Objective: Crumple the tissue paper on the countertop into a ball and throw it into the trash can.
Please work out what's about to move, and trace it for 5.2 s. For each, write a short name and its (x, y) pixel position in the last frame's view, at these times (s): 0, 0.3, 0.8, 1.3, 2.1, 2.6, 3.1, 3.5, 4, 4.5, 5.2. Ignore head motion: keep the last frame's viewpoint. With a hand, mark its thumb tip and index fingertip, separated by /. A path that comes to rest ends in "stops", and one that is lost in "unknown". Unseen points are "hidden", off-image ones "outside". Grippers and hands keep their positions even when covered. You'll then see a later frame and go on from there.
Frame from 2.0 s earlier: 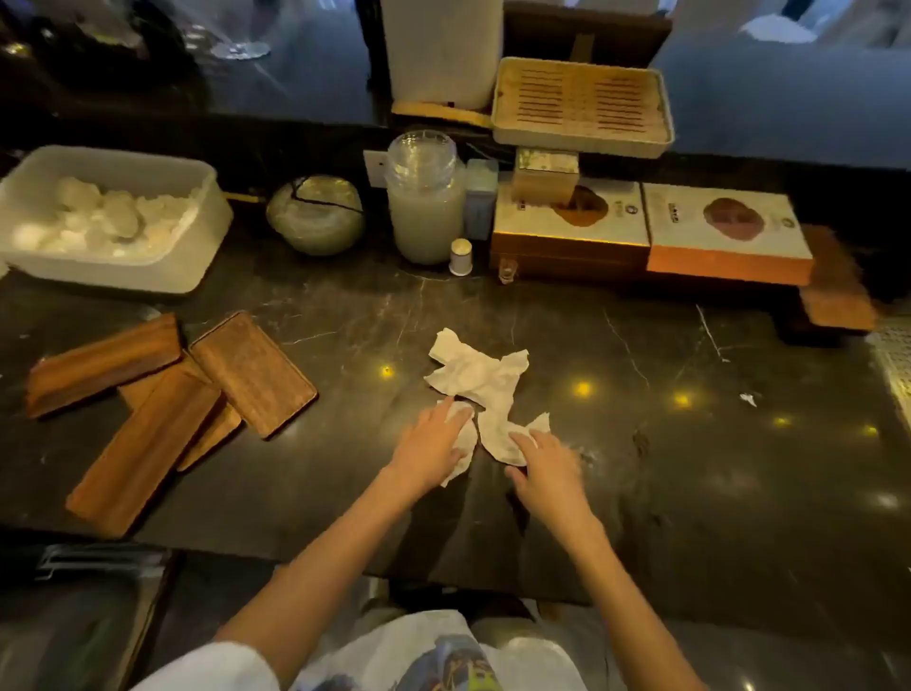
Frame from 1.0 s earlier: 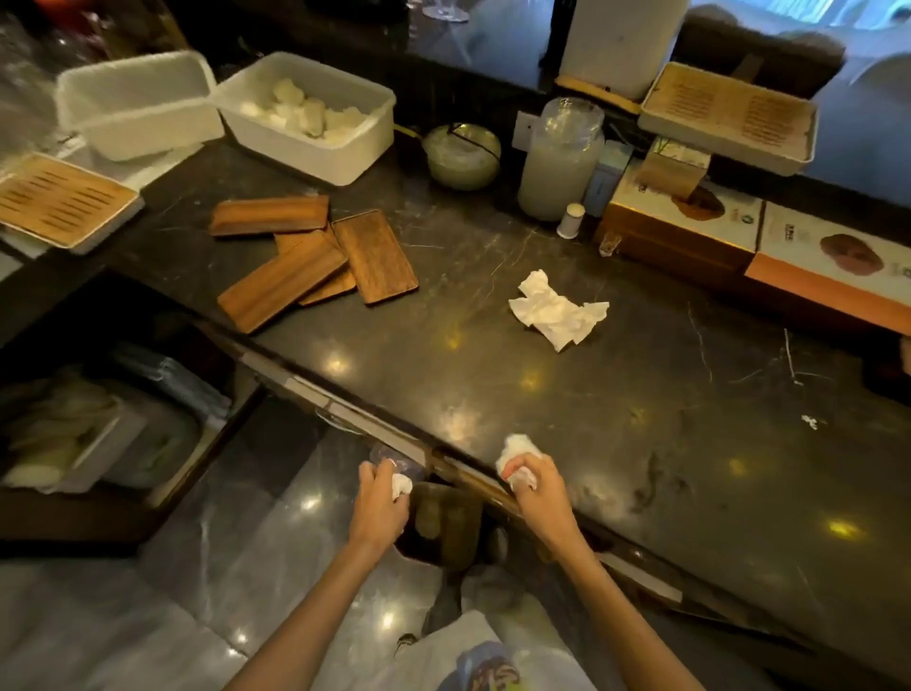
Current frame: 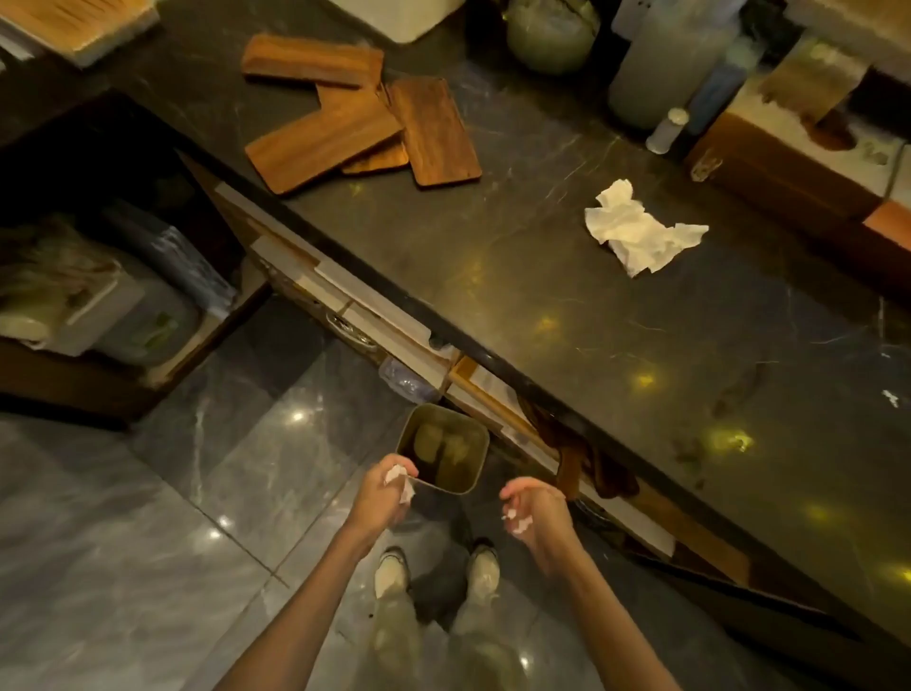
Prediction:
white tissue: (400, 482) (424, 456) (425, 455) hidden hidden hidden hidden hidden hidden hidden hidden
white tissue: (517, 520) (460, 469) (440, 458) hidden hidden hidden hidden hidden hidden hidden hidden
white tissue: (631, 239) (631, 239) (631, 239) (631, 239) (631, 239) (631, 239) (627, 233) (627, 284) (601, 277) (511, 341) (421, 487)
white tissue: (646, 224) (646, 224) (646, 224) (646, 224) (646, 224) (646, 224) (644, 213) (658, 246) (703, 281) (631, 326) (557, 570)
left hand: (405, 475)/(421, 477) (425, 458)/(432, 443) (427, 454)/(421, 443) (384, 455)/(384, 462) (570, 381)/(569, 375) (652, 242)/(647, 239) (643, 264)/(630, 255) (618, 285)/(623, 261) (591, 283)/(587, 275) (491, 326)/(524, 323) (422, 501)/(439, 488)
right hand: (517, 505)/(494, 505) (457, 475)/(448, 468) (464, 464)/(468, 455) (447, 475)/(446, 474) (669, 443)/(659, 420) (718, 234)/(702, 223) (656, 221)/(624, 206) (673, 265)/(671, 259) (716, 275)/(739, 277) (628, 331)/(630, 304) (556, 567)/(553, 567)

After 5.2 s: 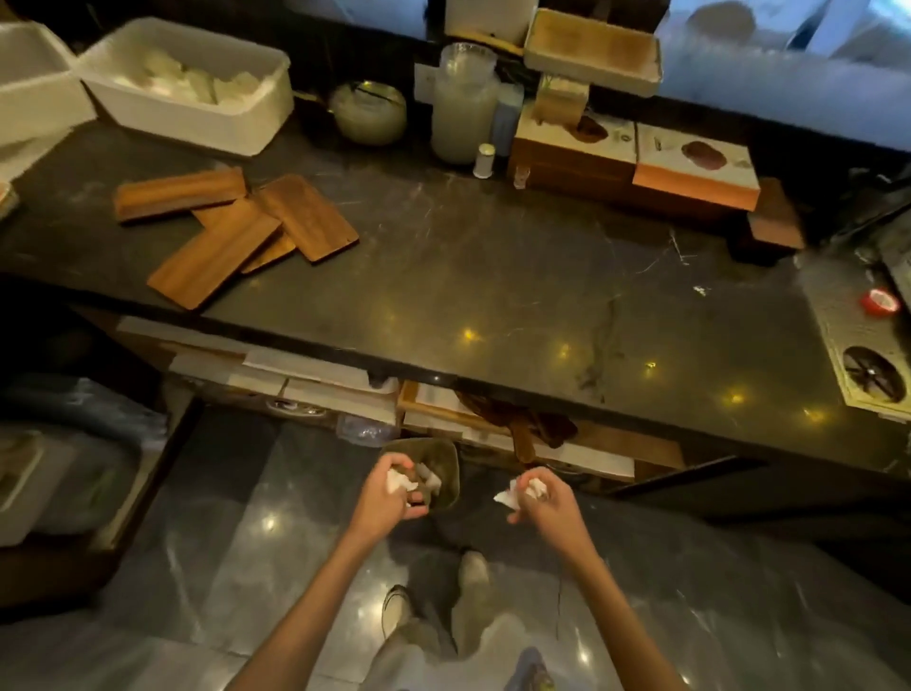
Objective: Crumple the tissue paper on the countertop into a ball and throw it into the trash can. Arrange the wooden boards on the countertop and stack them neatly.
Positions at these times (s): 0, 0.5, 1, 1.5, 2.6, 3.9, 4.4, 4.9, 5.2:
white tissue: (401, 483) (368, 475) (382, 473) (412, 483) hidden hidden hidden hidden hidden
white tissue: (518, 493) (454, 464) (423, 476) hidden hidden hidden hidden hidden hidden
left hand: (407, 495)/(415, 478) (369, 487)/(360, 462) (400, 481)/(396, 474) (420, 500)/(415, 475) (361, 578)/(360, 558) (138, 340)/(161, 326) (139, 239)/(151, 245) (176, 265)/(164, 266) (174, 269)/(154, 280)
right hand: (516, 491)/(514, 492) (455, 476)/(434, 453) (425, 478)/(415, 468) (431, 494)/(423, 473) (492, 506)/(482, 493) (273, 313)/(263, 325) (263, 236)/(273, 230) (246, 207)/(254, 198) (267, 214)/(266, 213)

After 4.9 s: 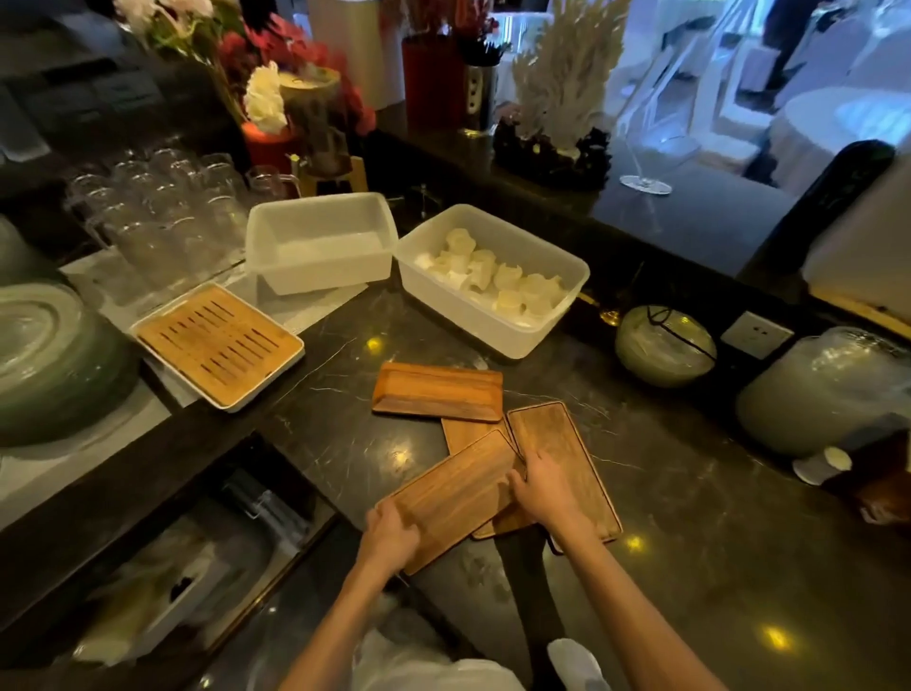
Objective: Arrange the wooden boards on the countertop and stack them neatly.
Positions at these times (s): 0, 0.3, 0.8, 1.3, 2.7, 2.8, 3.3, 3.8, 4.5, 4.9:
wooden tray: (451, 499) (453, 501) (680, 609) (762, 666) (793, 665) (793, 665) (793, 665) hidden hidden hidden
dark wooden tray: (565, 467) (565, 467) (565, 467) (565, 467) (572, 480) (579, 483) (705, 622) (735, 662) (735, 664) (754, 662)
left hand: (414, 525)/(398, 503) (407, 514)/(380, 505) (603, 547)/(598, 520) (668, 589)/(664, 564) (540, 416)/(537, 408) (535, 413)/(544, 411) (616, 568)/(624, 545) (641, 618)/(647, 596) (655, 620)/(649, 604) (577, 534)/(575, 527)
right hand: (509, 469)/(517, 448) (527, 479)/(523, 470) outside/(762, 688) outside (591, 545)/(590, 558) (607, 555)/(607, 565) outside outside outside (703, 600)/(699, 593)

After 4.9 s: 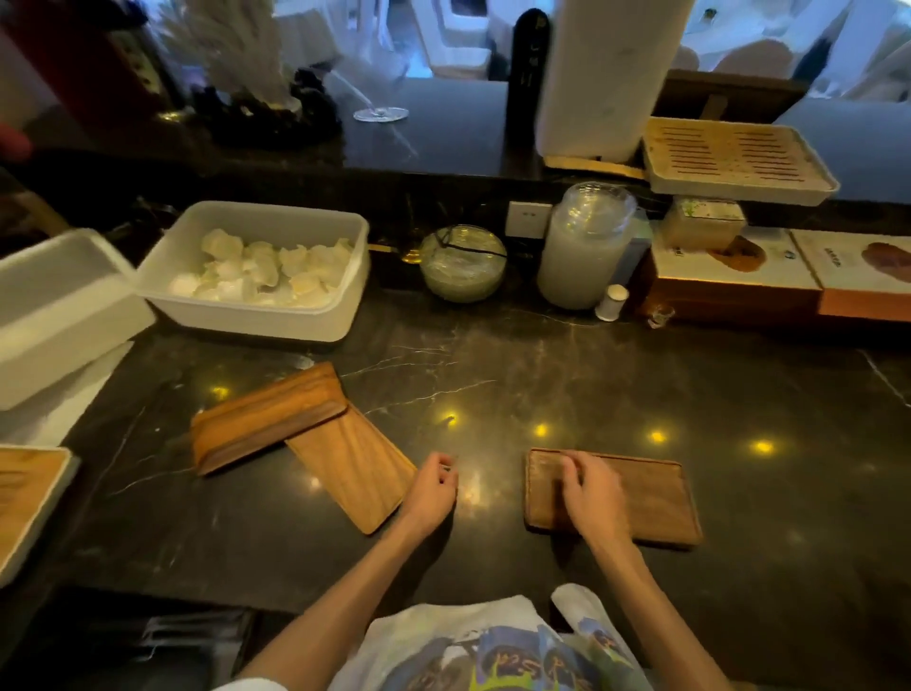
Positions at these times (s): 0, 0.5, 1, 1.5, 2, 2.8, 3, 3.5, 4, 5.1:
reddish wooden tray: (269, 416) (265, 411) (261, 408) (444, 440) (613, 484) (613, 493) (612, 491) (616, 505) stops
light wooden tray: (353, 466) (353, 466) (353, 466) (353, 466) (353, 466) (353, 466) (353, 466) (353, 466) (360, 461) (621, 486)
left hand: (454, 471)/(453, 465) (205, 448)/(207, 443) (180, 441)/(186, 431) (351, 412)/(359, 400) (540, 470)/(536, 428) (547, 486)/(542, 454) (555, 484)/(545, 467) (350, 411)/(351, 405) (316, 445)/(301, 411) (547, 489)/(542, 464)
right hand: (567, 462)/(564, 457) (335, 398)/(340, 406) (328, 386)/(332, 380) (537, 438)/(533, 416) (705, 490)/(706, 475) (697, 504)/(698, 488) (696, 507)/(697, 490) (495, 465)/(474, 459) (405, 511)/(405, 518) (706, 492)/(702, 474)

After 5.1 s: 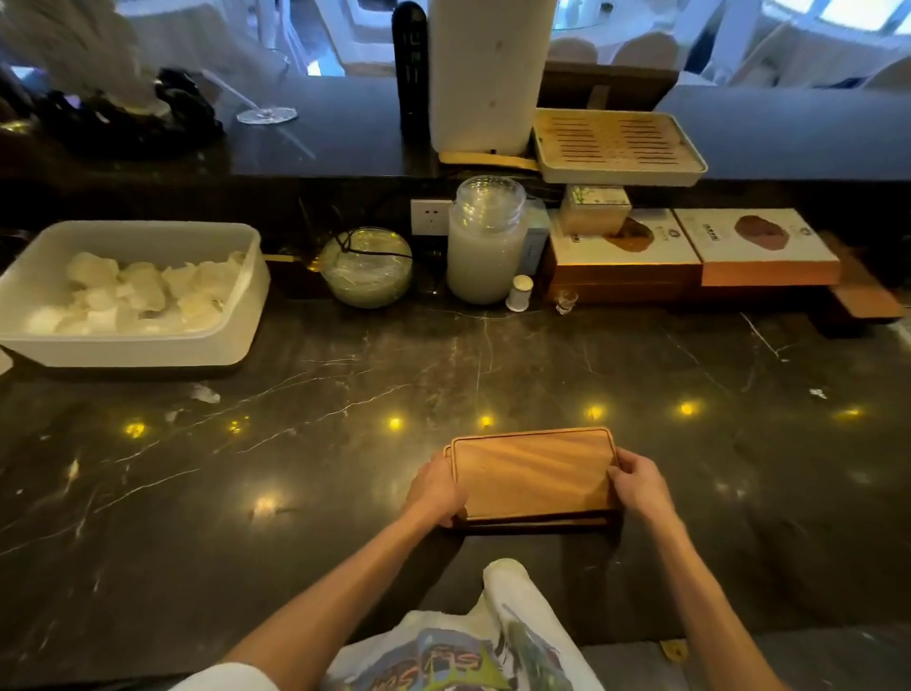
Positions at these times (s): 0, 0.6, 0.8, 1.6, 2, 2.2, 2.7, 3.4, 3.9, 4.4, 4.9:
wooden tray: hidden hidden hidden hidden (460, 464) (463, 465) (464, 455) (456, 456) (457, 448) (445, 450) (457, 447)
dark wooden tray: hidden hidden hidden hidden (457, 458) (460, 458) (461, 448) (451, 443) (451, 436) (442, 441) (454, 441)
reddish wooden tray: (534, 523) hidden hidden hidden (458, 448) (461, 451) (462, 439) (452, 437) (453, 430) (443, 434) (455, 433)
light wooden tray: (534, 474) (522, 484) (525, 484) (508, 483) (460, 437) (464, 440) (466, 432) (457, 433) (458, 428) (446, 428) (459, 424)
left hand: (462, 490)/(456, 464) (455, 493)/(439, 470) (454, 490)/(444, 474) (444, 489)/(433, 469) (387, 472)/(374, 444) (406, 474)/(408, 438) (447, 464)/(439, 425) (434, 462)/(424, 431) (430, 456)/(426, 417) (424, 460)/(422, 427) (404, 474)/(397, 442)
right hand: (612, 468)/(610, 450) (600, 481)/(600, 463) (601, 483)/(605, 463) (554, 476)/(582, 457) (511, 473)/(528, 438) (500, 472)/(506, 434) (471, 470)/(483, 433) (490, 466)/(479, 417) (470, 457)/(486, 425) (472, 461)/(480, 422) (497, 464)/(516, 420)

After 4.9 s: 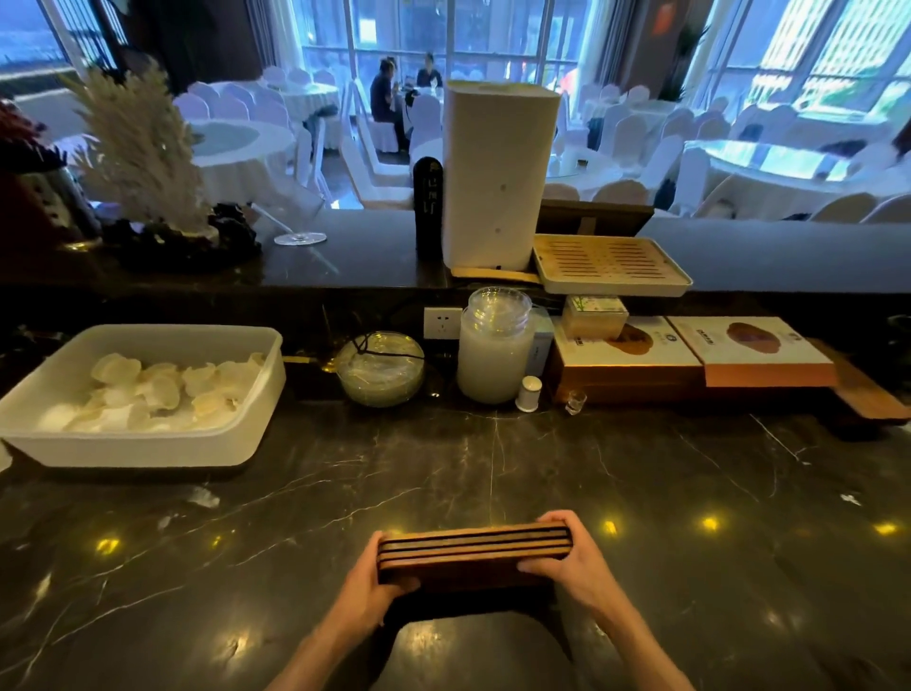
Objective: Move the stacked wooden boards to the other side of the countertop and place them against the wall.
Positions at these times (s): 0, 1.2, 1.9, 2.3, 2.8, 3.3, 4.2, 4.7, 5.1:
light wooden tray: (474, 533) outside outside outside outside (890, 358) (855, 359) (845, 357) (835, 362)
left hand: (415, 592)/(408, 553) outside/(888, 582) outside outside outside outside/(864, 373) (863, 374)/(862, 394) (835, 374)/(843, 392) (840, 380)/(842, 389)
right hand: (519, 579)/(536, 527) outside outside outside outside (909, 369)/(891, 366) (871, 367)/(859, 363) (869, 345)/(839, 361) (851, 349)/(827, 368)

